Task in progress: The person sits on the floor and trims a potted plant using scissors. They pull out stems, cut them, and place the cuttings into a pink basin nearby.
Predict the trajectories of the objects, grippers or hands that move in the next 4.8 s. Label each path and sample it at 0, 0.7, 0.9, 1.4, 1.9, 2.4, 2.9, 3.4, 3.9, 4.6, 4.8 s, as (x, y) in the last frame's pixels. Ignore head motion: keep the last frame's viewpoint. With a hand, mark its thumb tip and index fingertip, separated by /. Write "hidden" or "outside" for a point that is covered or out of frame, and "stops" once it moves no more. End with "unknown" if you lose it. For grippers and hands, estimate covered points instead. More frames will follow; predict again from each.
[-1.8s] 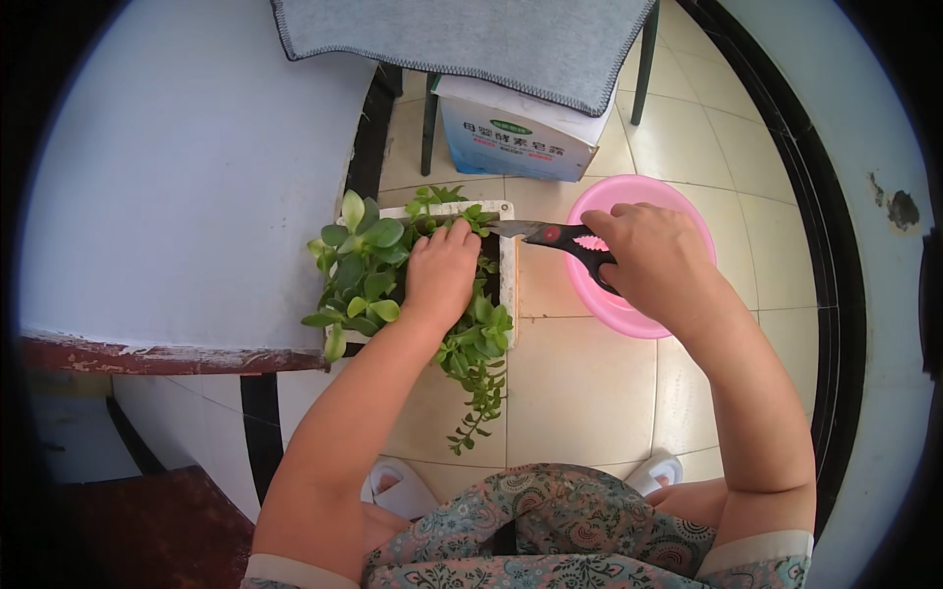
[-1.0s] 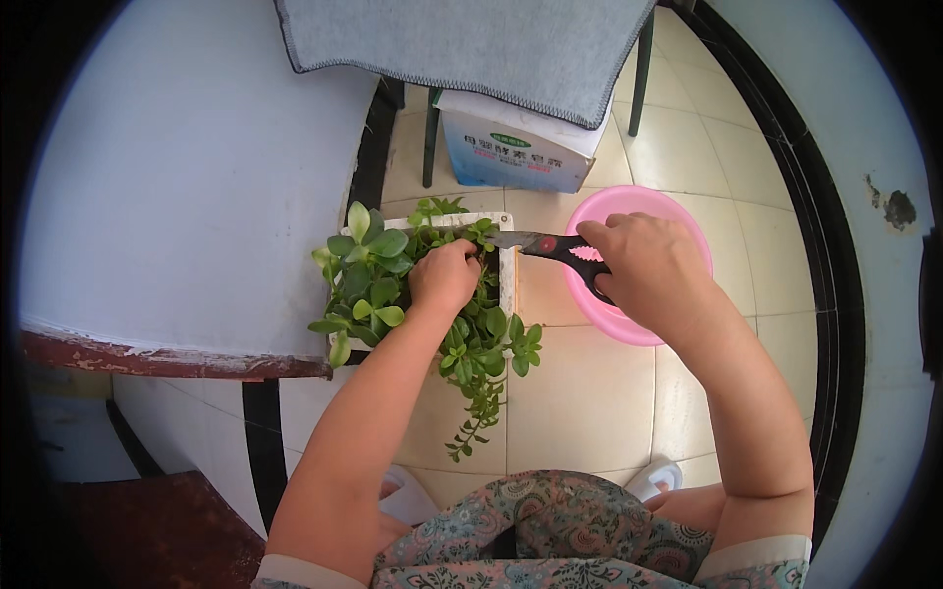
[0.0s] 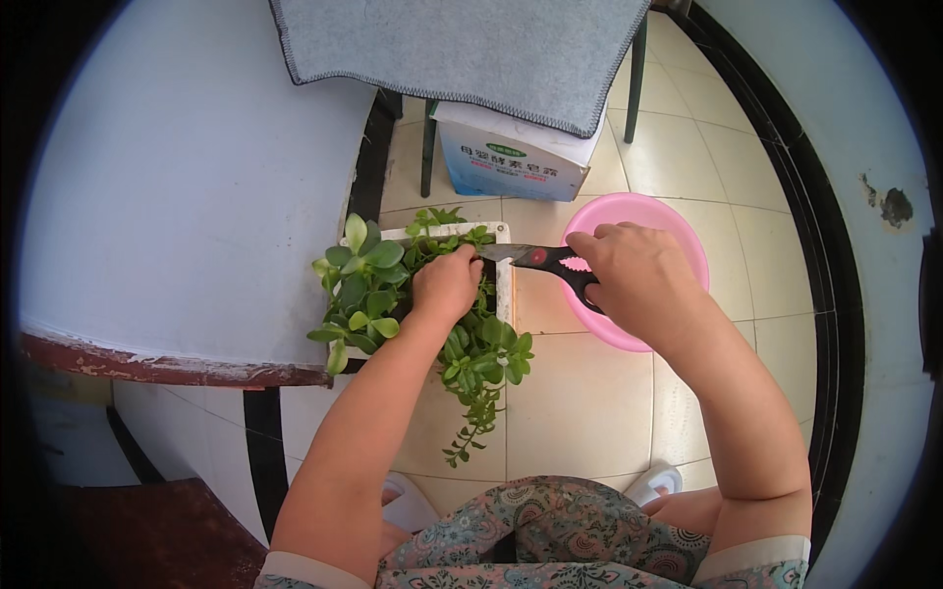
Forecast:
left hand: (479, 265)/(467, 260) (471, 265)/(462, 263) (471, 263)/(459, 263) (465, 264)/(462, 263) (475, 272)/(469, 268) (466, 268)/(467, 264) (475, 284)/(466, 280) (477, 274)/(476, 269) (482, 276)/(480, 270) (465, 316)/(464, 306) (465, 313)/(468, 302)
right hand: (599, 281)/(594, 258) (596, 281)/(598, 266) (597, 279)/(596, 264) (599, 284)/(586, 258) (596, 277)/(597, 257) (601, 269)/(603, 251) (603, 273)/(591, 242) (612, 280)/(594, 245) (610, 272)/(606, 245) (591, 288)/(584, 265) (577, 281)/(576, 267)

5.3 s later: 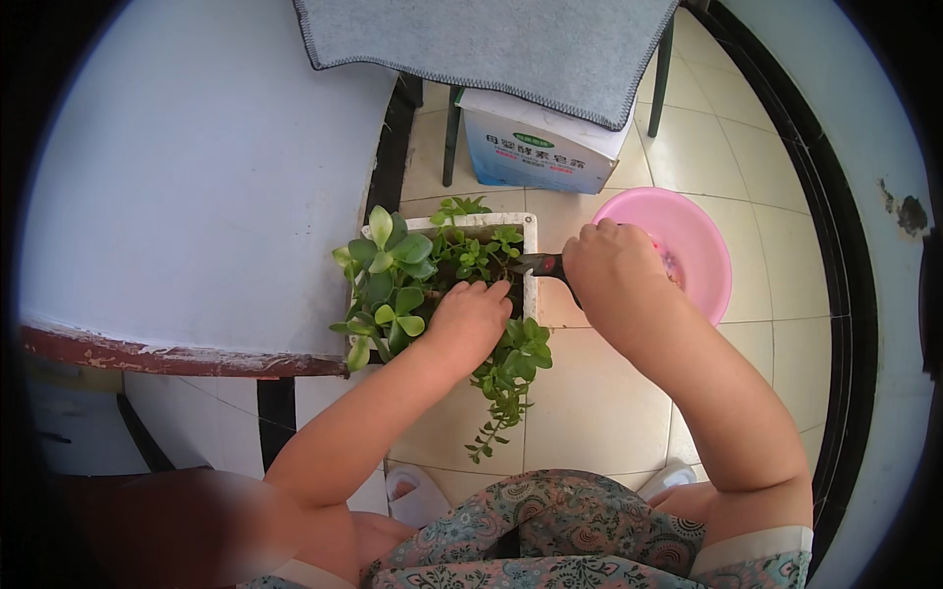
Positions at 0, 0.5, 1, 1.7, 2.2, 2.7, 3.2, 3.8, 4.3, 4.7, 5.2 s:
black-handled scissors: (557, 267) (559, 268) (554, 270) (561, 276) (554, 276) (558, 274) (576, 269) (559, 264) (584, 248) (599, 250) (591, 247)
left hand: (490, 319)/(495, 311) (496, 332)/(500, 316) (508, 327)/(508, 316) (509, 324)/(508, 316) (514, 325)/(512, 318) (515, 322)/(509, 316) (506, 284)/(490, 270) (474, 286)/(480, 272) (494, 282)/(506, 270) (483, 281)/(482, 281) (477, 271)/(467, 269)
right hand: (601, 288)/(595, 274) (603, 285)/(601, 268) (604, 282)/(591, 259) (616, 299)/(588, 250) (597, 291)/(572, 248) (597, 285)/(578, 251) (613, 289)/(605, 268) (603, 288)/(593, 270) (628, 279)/(624, 257) (639, 279)/(633, 258) (630, 276)/(634, 260)

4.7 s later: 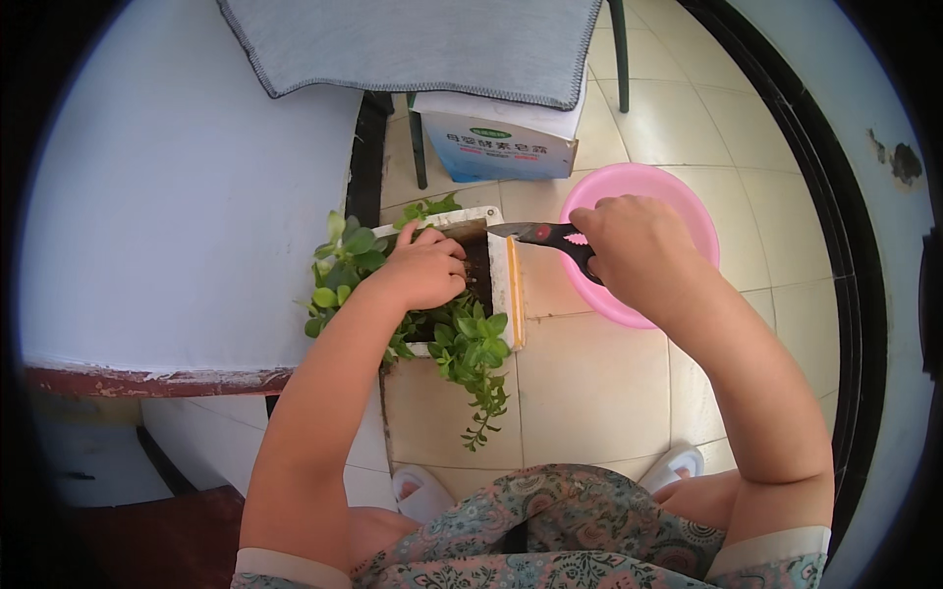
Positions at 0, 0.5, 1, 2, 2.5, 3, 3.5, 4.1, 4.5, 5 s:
black-handled scissors: (557, 236) (541, 233) (542, 238) (537, 242) (541, 246) (539, 249) (554, 240) (551, 240) (527, 259) (533, 252)
left hand: (455, 280)/(456, 280) (451, 270)/(441, 270) (452, 262)/(448, 265) (456, 258)/(450, 261) (451, 250)/(448, 250) (452, 269)/(460, 260) (451, 259)/(451, 265) (494, 306)/(488, 280) (513, 326)/(500, 287) (512, 328)/(501, 289)
right hand: (602, 260)/(594, 238) (588, 257)/(590, 241) (589, 261)/(590, 245) (585, 265)/(586, 249) (586, 271)/(585, 253) (588, 274)/(585, 253) (605, 262)/(594, 240) (597, 257)/(585, 236) (576, 273)/(560, 246) (584, 271)/(570, 239)

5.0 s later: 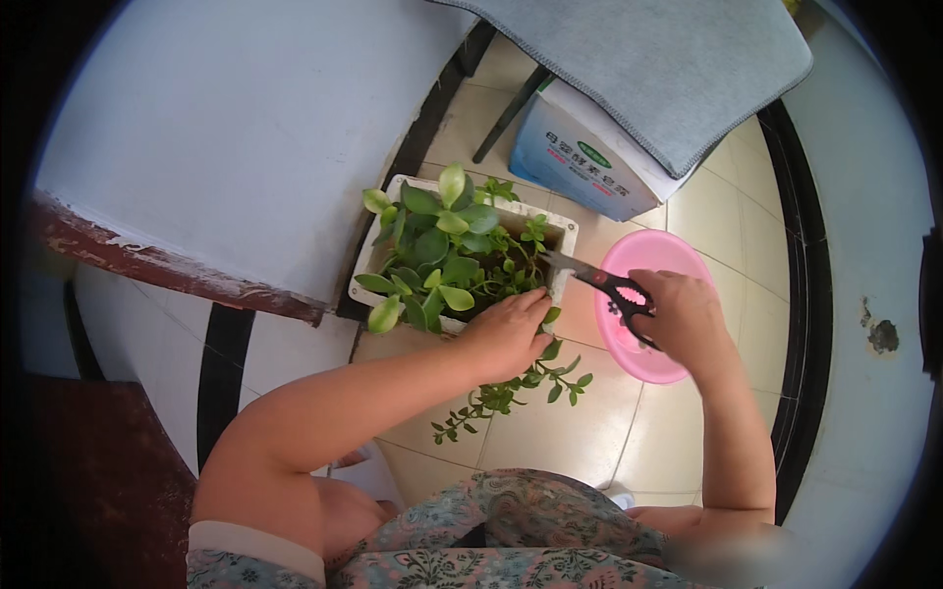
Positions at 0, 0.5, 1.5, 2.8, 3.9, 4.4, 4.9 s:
black-handled scissors: (609, 283) (629, 393) (581, 392) stops
long leafy plant stem: (497, 191) (497, 191) (497, 191) (545, 195) (619, 271) stops
left hand: (547, 338)/(547, 297) (537, 336)/(540, 298) (506, 284)/(490, 234) (523, 245)/(524, 223) (521, 240)/(521, 239) (533, 253)/(533, 241) (534, 233)/(532, 231)
right hand: (641, 317)/(641, 286) (622, 404)/(635, 382) (567, 265)/(562, 254) (561, 223)/(548, 212) (564, 249)/(564, 236) (570, 259)/(573, 245) (565, 249)/(566, 236)

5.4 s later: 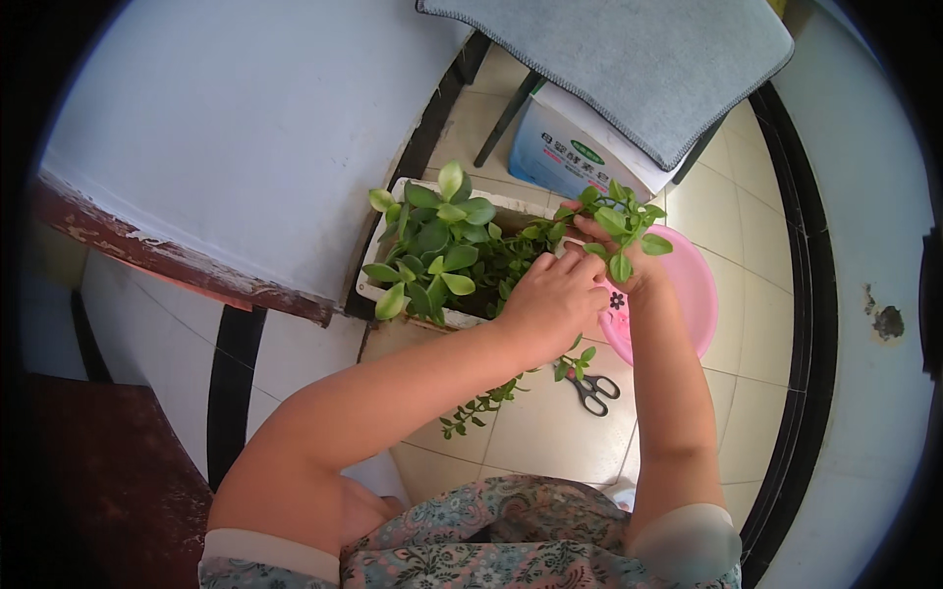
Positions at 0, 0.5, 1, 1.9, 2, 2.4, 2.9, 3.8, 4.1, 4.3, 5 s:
long leafy plant stem: (619, 225) (584, 166) (509, 144) (509, 137) (509, 132) (490, 131) (495, 132) (495, 188) (495, 188) (495, 188) (484, 154)
short leafy plant stem: (529, 224) (529, 224) (529, 224) (535, 223) (535, 223) (538, 223) (565, 197) (562, 233) (559, 215) (548, 233) (548, 233)
left hand: (589, 307)/(601, 300) (513, 221)/(517, 217) (481, 199)/(482, 199) (482, 193)/(484, 191) (478, 190)/(480, 189) (470, 192)/(471, 189) (469, 197)/(472, 193) (510, 249)/(516, 248) (518, 361)/(553, 315) (528, 318)/(527, 261) (525, 349)/(540, 294)
right hand: (579, 221)/(570, 206) (571, 173)/(551, 177) (502, 281)/(494, 255) (530, 237)/(516, 229) (499, 245)/(483, 237) (499, 249)/(487, 236) (555, 191)/(582, 183) (576, 240)/(561, 225) (584, 221)/(581, 205) (591, 216)/(581, 204) (488, 177)/(510, 190)

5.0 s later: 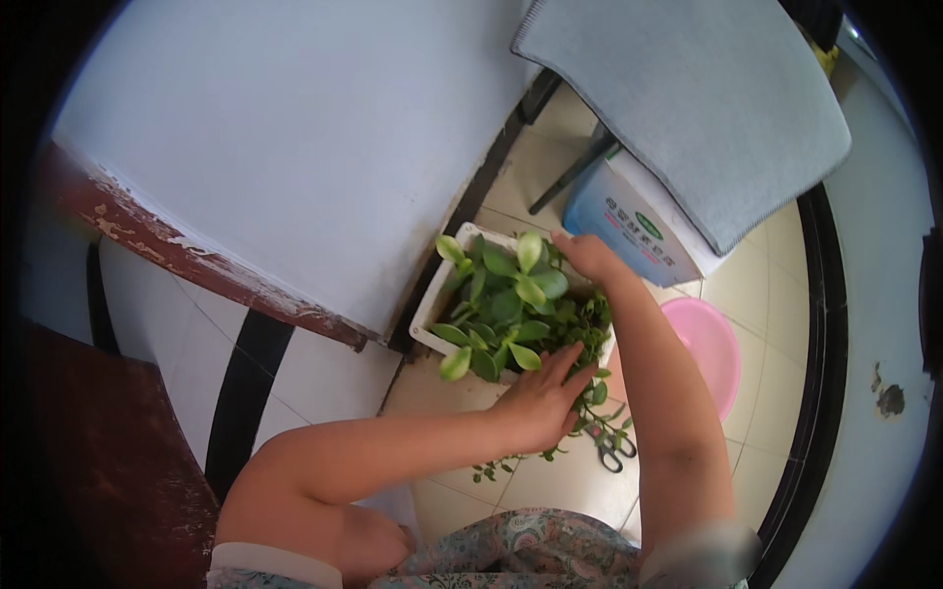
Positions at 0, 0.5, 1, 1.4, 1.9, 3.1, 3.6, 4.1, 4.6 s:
long leafy plant stem: (562, 217) (558, 193) (594, 266) (624, 293) (564, 271) (584, 221) (489, 203) (473, 227) (481, 230)
left hand: (570, 412)/(594, 364) (527, 444)/(547, 431) (538, 313)/(557, 254) (601, 296)/(616, 259) (525, 253)/(525, 236) (539, 189)/(549, 183) (437, 194)/(443, 191) (423, 244)/(422, 243) (437, 285)/(428, 281)
right hand: (554, 234)/(569, 248) (582, 226)/(577, 218) (634, 310)/(623, 274) (656, 324)/(649, 298) (596, 317)/(584, 268) (625, 267)/(622, 245) (630, 281)/(623, 265) (624, 294)/(616, 278) (613, 386)/(601, 350)

